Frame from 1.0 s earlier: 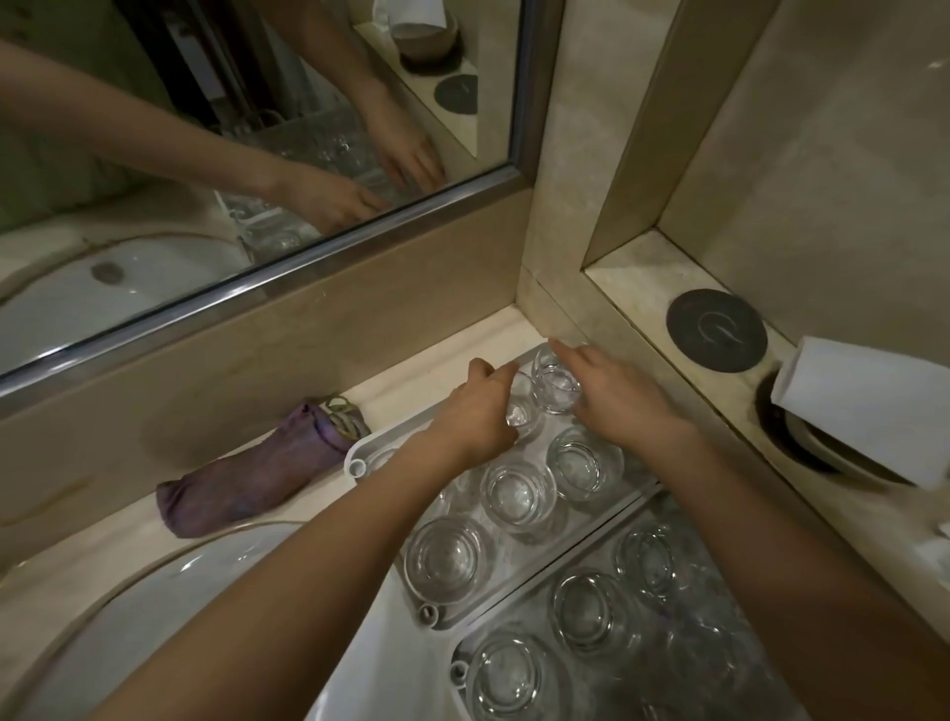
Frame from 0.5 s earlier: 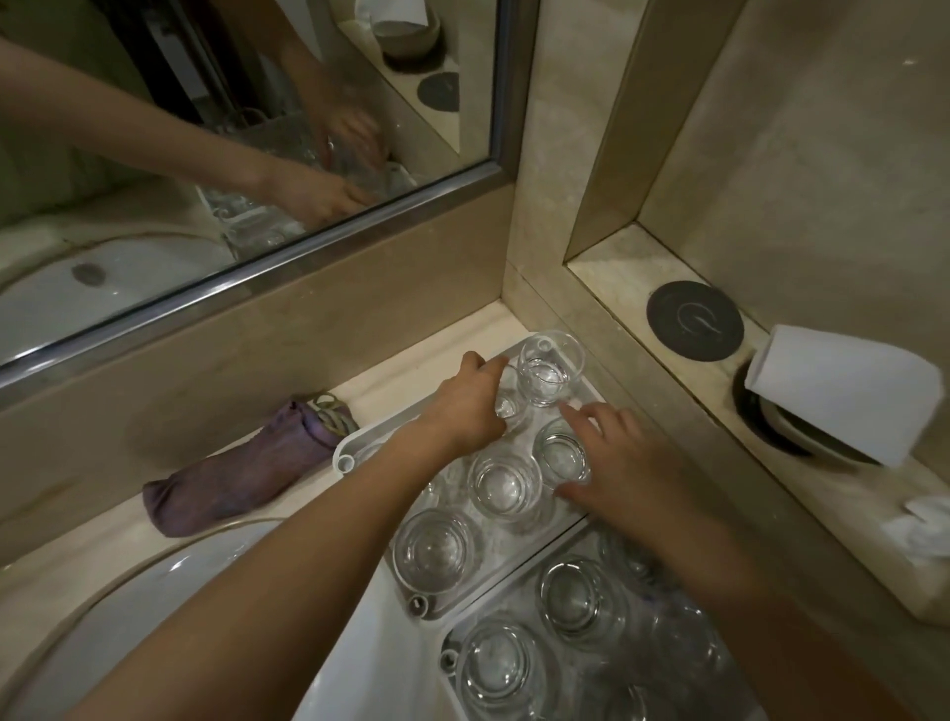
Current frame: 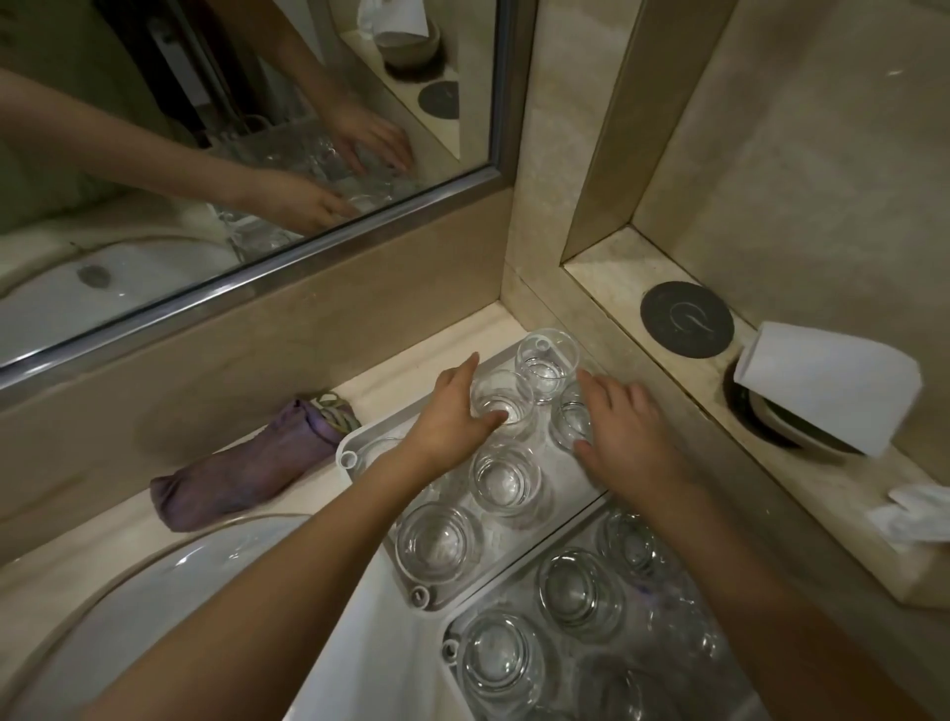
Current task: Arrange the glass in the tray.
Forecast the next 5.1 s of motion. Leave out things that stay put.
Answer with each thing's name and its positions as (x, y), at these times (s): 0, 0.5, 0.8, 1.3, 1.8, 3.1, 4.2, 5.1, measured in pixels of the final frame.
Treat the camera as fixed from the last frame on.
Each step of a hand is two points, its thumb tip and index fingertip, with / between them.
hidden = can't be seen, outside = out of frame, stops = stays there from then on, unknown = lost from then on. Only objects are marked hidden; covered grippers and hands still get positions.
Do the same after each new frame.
clear drinking glass: (506, 479) (518, 473) (548, 461) stops
clear drinking glass: (383, 458) (383, 458) (383, 458) (383, 458) (396, 473) (447, 438) stops
clear drinking glass: (436, 543) hidden hidden hidden (427, 543) (490, 503) stops
clear drinking glass: (632, 541) (632, 541) (632, 541) (632, 541) (632, 541) (656, 548) (687, 531) (687, 531)
clear drinking glass: (689, 624) (689, 624) (689, 624) (689, 624) (689, 624) (712, 645) (769, 624) (769, 624)
clear drinking glass: (577, 592) (577, 592) (577, 592) (577, 592) (577, 592) (577, 592) (588, 597) (634, 581)
clear drinking glass: (623, 696) (623, 696) (623, 696) (623, 696) (623, 696) (623, 696) (623, 706) (695, 666)
left hand: (508, 410)/(475, 348) (521, 492)/(500, 423) (546, 471)/(530, 412) (533, 468)/(538, 393) (392, 510)/(379, 425) (649, 575)/(654, 478) (580, 623)/(610, 528) (591, 606)/(591, 517)
right hand: (569, 430)/(581, 358) (583, 442)/(599, 371) (590, 441)/(600, 372) (583, 457)/(581, 393) (453, 635)/(439, 528) (669, 662)/(735, 580) outside/(657, 661) outside/(698, 671)

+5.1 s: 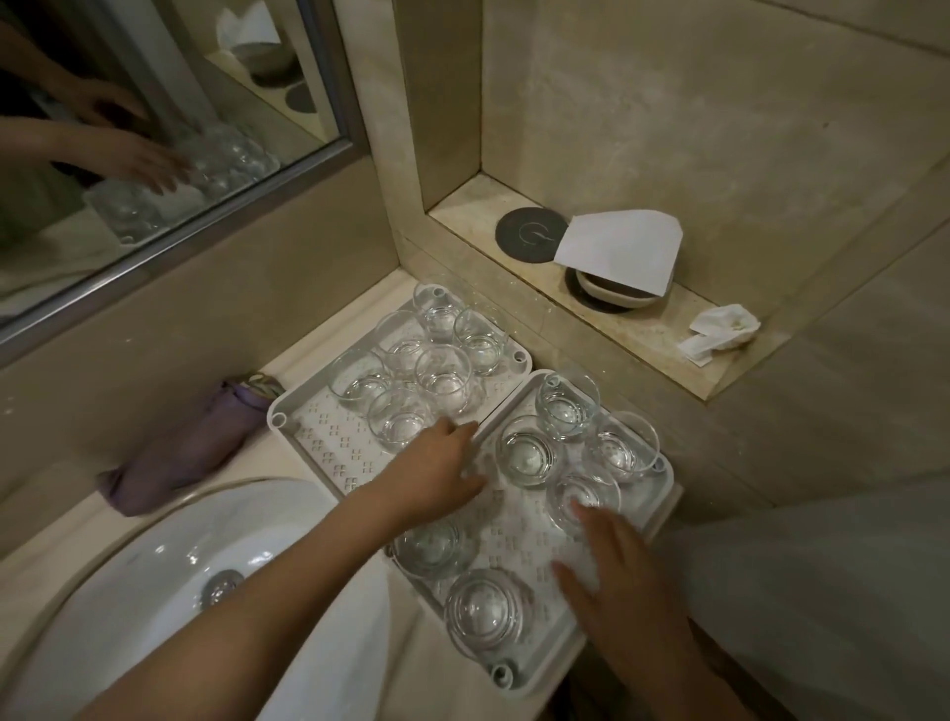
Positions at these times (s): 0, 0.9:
clear drinking glass: (432, 544) (493, 505)
clear drinking glass: (487, 611) (542, 558)
left hand: (489, 472)/(484, 408) (482, 538)/(488, 448)
right hand: (544, 546)/(570, 491) (531, 646)/(550, 525)

